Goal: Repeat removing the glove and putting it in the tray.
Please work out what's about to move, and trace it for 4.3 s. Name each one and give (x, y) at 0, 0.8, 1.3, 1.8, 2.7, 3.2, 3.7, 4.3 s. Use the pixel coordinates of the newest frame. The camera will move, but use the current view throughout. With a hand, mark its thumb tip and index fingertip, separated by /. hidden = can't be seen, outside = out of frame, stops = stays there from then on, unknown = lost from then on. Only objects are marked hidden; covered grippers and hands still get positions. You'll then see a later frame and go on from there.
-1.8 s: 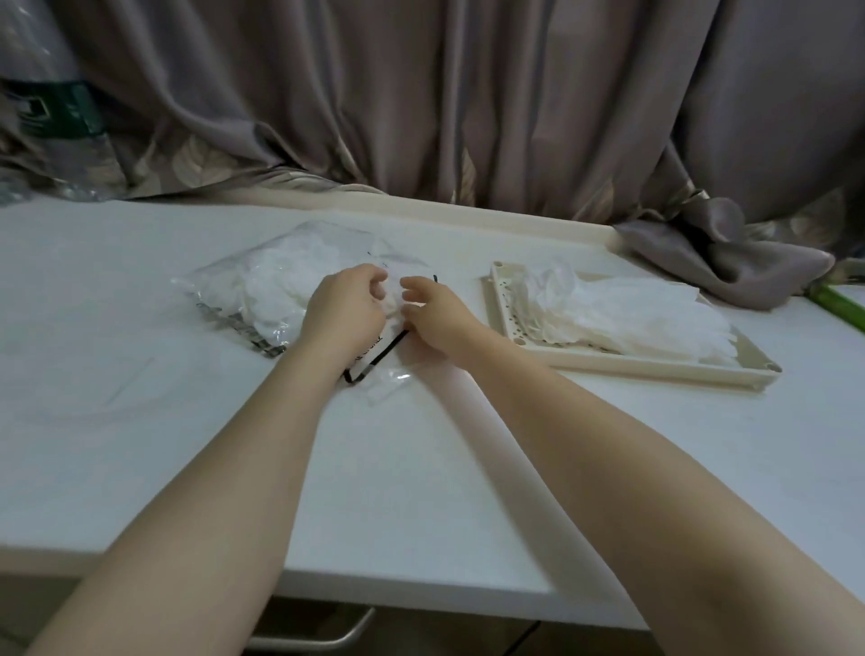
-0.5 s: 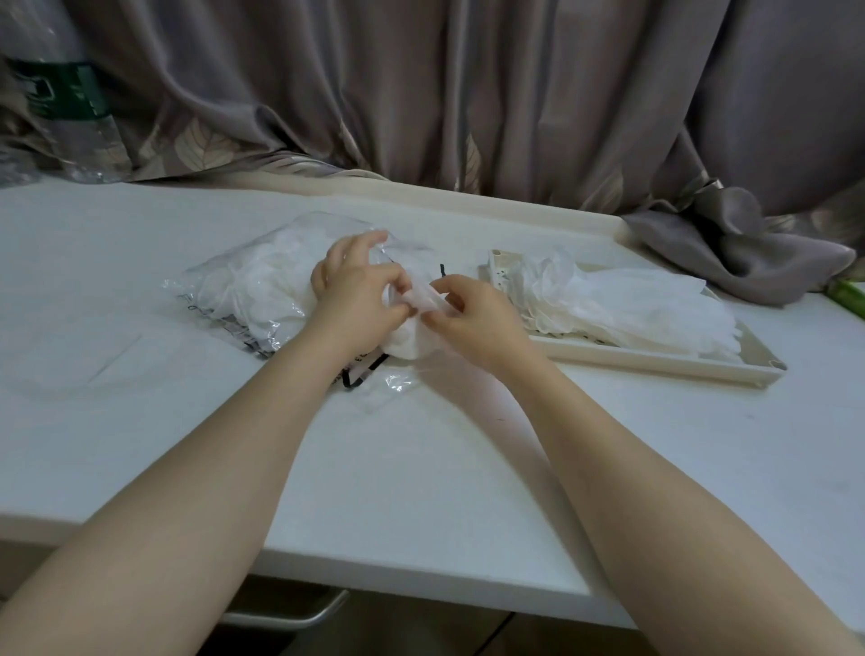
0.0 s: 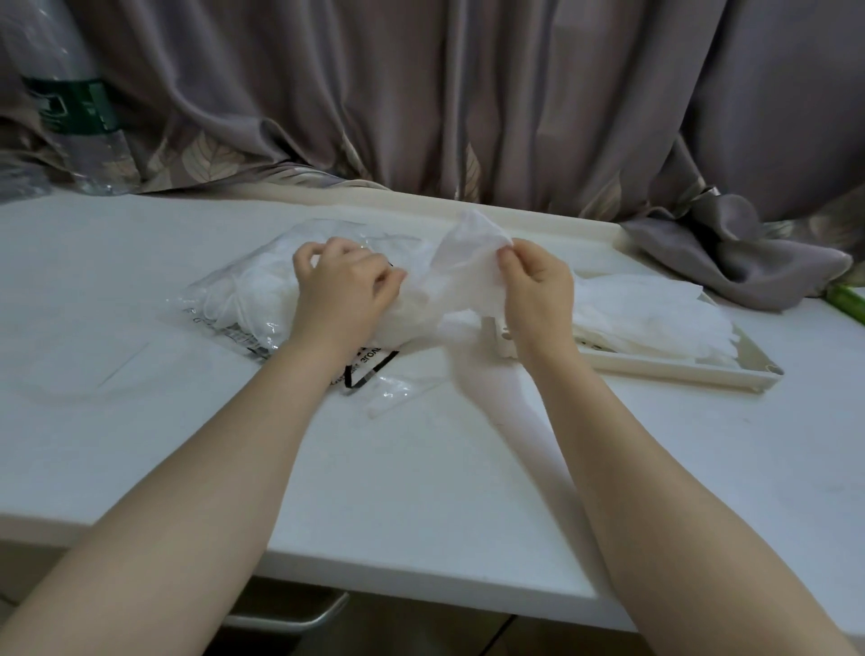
thin white glove: (449, 277) (441, 327) (436, 323) (476, 294) (634, 335) (664, 341) (658, 318) (624, 288)
left hand: (395, 267)/(377, 297) (458, 293)/(441, 302) (394, 292)/(415, 292) (367, 304)/(364, 294) (645, 184)/(643, 238) (589, 186)/(624, 265) (626, 256)/(639, 276) (571, 236)/(559, 244)
right hand: (501, 252)/(480, 257) (451, 283)/(456, 269) (469, 278)/(468, 287) (564, 217)/(568, 228) (786, 216)/(623, 245) (647, 261)/(637, 258) (650, 265)/(659, 298) (674, 257)/(678, 266)

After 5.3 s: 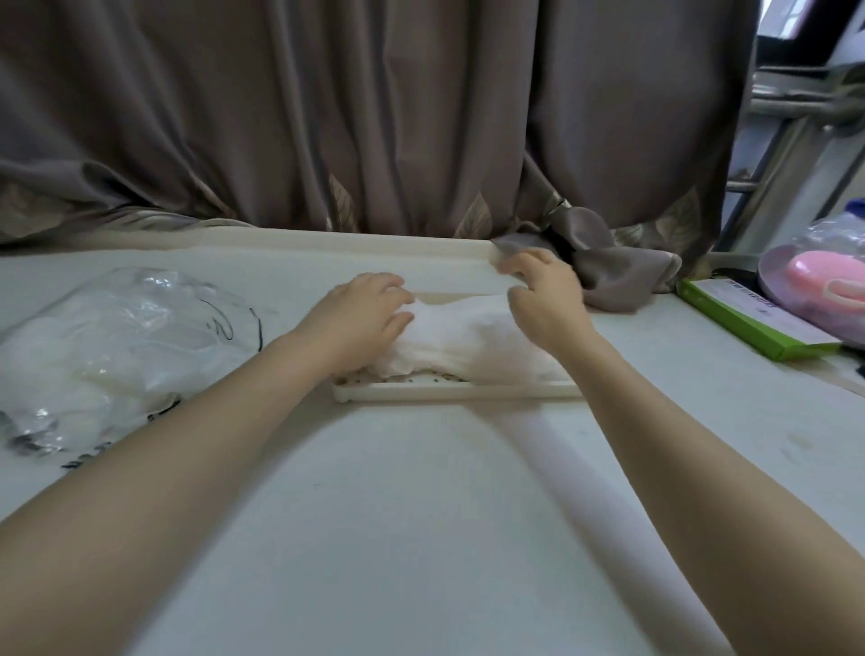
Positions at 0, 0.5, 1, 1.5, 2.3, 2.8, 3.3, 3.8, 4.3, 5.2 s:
clear plastic bag of gloves: (124, 354) (108, 351) (104, 354) (100, 353) (114, 353) (122, 346) stops
thin white glove: hidden (216, 379) (204, 407) (219, 377) (237, 358) (255, 411) (433, 397) (515, 336) (474, 316) (465, 332)
left hand: (411, 306)/(414, 281) (207, 361)/(209, 337) (224, 378)/(218, 384) (189, 375)/(186, 373) (178, 337)/(200, 342) (292, 350)/(271, 359) (437, 315)/(419, 368) (485, 333)/(494, 332) (446, 285)/(422, 293) (436, 343)/(436, 312)
right hand: (513, 286)/(497, 265) (239, 396)/(263, 366) (255, 410)/(261, 413) (293, 337)/(280, 343) (286, 302)/(266, 308) (310, 331)/(310, 328) (481, 339)/(485, 343) (505, 279)/(512, 284) (508, 294)/(513, 301) (510, 314)/(489, 313)

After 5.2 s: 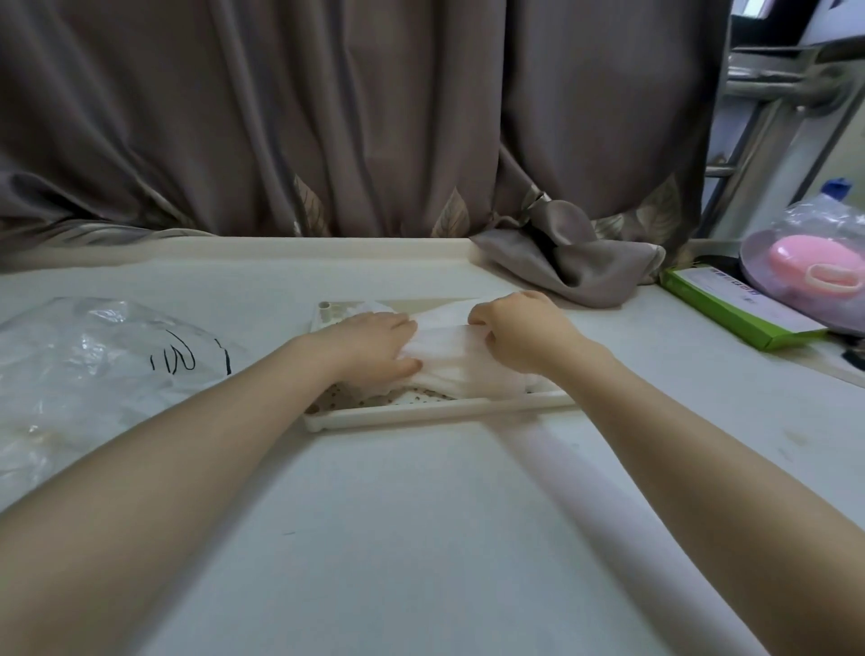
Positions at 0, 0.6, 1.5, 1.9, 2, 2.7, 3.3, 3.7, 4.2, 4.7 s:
clear plastic bag of gloves: (88, 376) (88, 376) (88, 376) (62, 385) (69, 383) (56, 390) (42, 386) stops
thin white glove: (449, 345) (446, 347) (419, 350) (429, 365) (429, 365) (429, 365) (429, 365) (429, 365) hidden hidden
thin white glove: hidden hidden hidden (163, 414) (171, 409) (187, 397) (253, 372) (333, 380) (355, 395) (470, 305)
left hand: (419, 357)/(417, 321) (404, 331)/(426, 339) (392, 329)/(374, 293) (136, 396)/(165, 382) (136, 400)/(161, 368) (163, 409)/(165, 399) (128, 290)/(137, 343) (317, 357)/(338, 351) (369, 357)/(360, 371) (416, 241)/(416, 254)
right hand: (495, 322)/(474, 320) (502, 298)/(485, 309) (424, 348)/(481, 285) (188, 416)/(184, 411) (182, 425)/(199, 425) (227, 372)/(220, 389) (301, 327)/(314, 327) (445, 294)/(405, 308) (368, 359)/(389, 366) (499, 286)/(513, 285)

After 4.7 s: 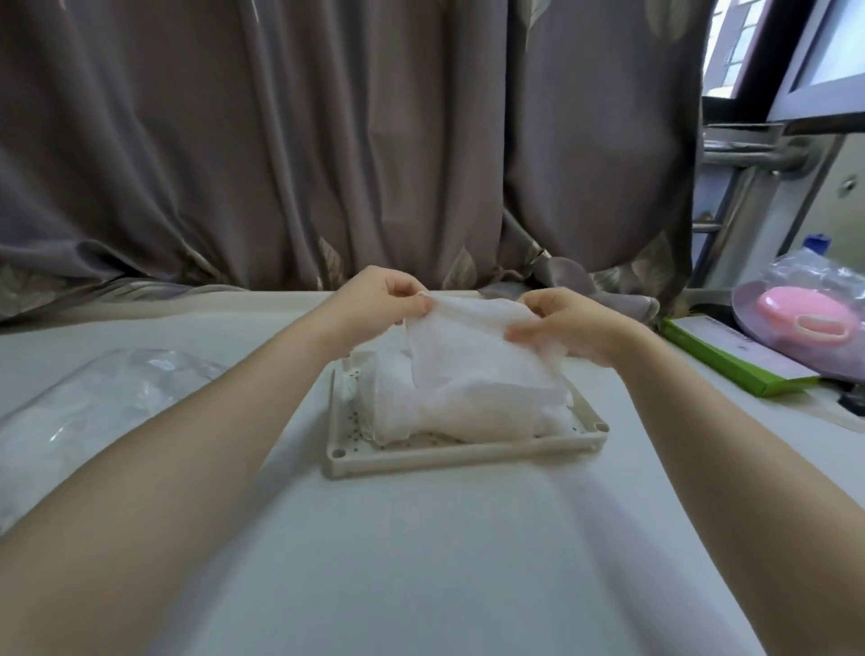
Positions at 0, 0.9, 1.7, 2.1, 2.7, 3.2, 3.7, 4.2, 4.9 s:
clear plastic bag of gloves: (88, 413) (88, 413) (88, 413) (81, 438) (120, 443) (137, 439) (143, 437) (139, 429) (139, 429)
thin white glove: (480, 354) (457, 393) (498, 386) (498, 386) (498, 386) (498, 386) (498, 386) (498, 386) hidden
thin white glove: hidden hidden hidden hidden (220, 419) (259, 458) (308, 424) (301, 437) (443, 435)
left hand: (433, 300)/(433, 311) (443, 349)/(441, 343) (253, 399)/(263, 395) (140, 405)/(169, 397) (142, 421)/(200, 387) (268, 455)/(259, 451) (183, 426)/(166, 447) (303, 340)/(317, 377) (388, 333)/(394, 353)
right hand: (506, 338)/(518, 337) (471, 375)/(484, 358) (320, 411)/(321, 404) (218, 450)/(214, 433) (244, 411)/(243, 408) (264, 404)/(262, 408) (352, 343)/(349, 344) (292, 389)/(263, 335) (497, 432)/(453, 413)

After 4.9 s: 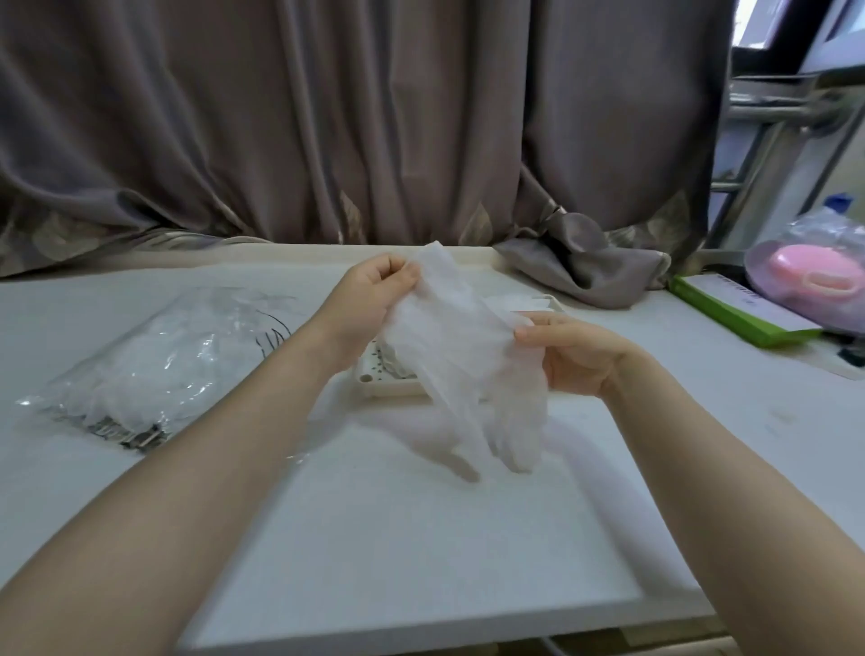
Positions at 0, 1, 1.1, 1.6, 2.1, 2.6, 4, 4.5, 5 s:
thin white glove: (466, 354) (473, 336) (473, 332) (457, 334) stops
thin white glove: hidden hidden hidden hidden (309, 359) (336, 340) (384, 338) (419, 340) (481, 330)
left hand: (418, 268)/(423, 284) (448, 303)/(448, 279) (466, 315)/(458, 297) (426, 286)/(436, 274) (306, 351)/(301, 345) (305, 399)/(297, 378) (380, 294)/(398, 288) (422, 277)/(437, 278) (444, 245)/(450, 267)
right hand: (515, 347)/(475, 340) (480, 296)/(479, 270) (460, 350)/(460, 308) (454, 313)/(469, 279) (313, 370)/(323, 344) (379, 311)/(369, 312) (380, 334)/(389, 311) (442, 295)/(443, 300) (504, 313)/(519, 330)

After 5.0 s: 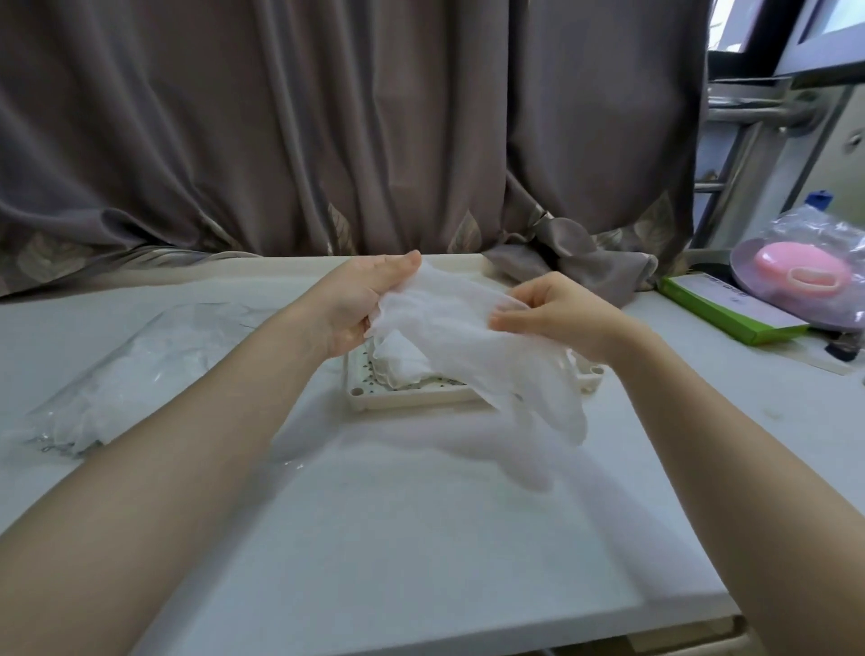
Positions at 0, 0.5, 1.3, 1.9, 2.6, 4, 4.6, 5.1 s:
clear plastic bag of gloves: (149, 368) (149, 368) (149, 368) (149, 368) (149, 368) (144, 388) (123, 390) (140, 382)
thin white glove: (466, 341) (471, 298) (508, 277) (459, 337) (452, 346) (472, 347) stops
thin white glove: hidden hidden hidden hidden hidden (277, 358) (300, 380) (350, 320)
left hand: (426, 257)/(433, 278) (437, 247)/(436, 248) (450, 227)/(454, 233) (402, 305)/(397, 326) (424, 320)/(421, 296) (223, 389)/(224, 385) (310, 361)/(299, 324) (190, 405)/(211, 407)
right hand: (489, 322)/(504, 339) (541, 252)/(536, 252) (541, 252)/(527, 259) (508, 330)/(511, 333) (468, 310)/(500, 287) (312, 285)/(300, 302) (282, 338)/(271, 326) (369, 218)/(388, 213)

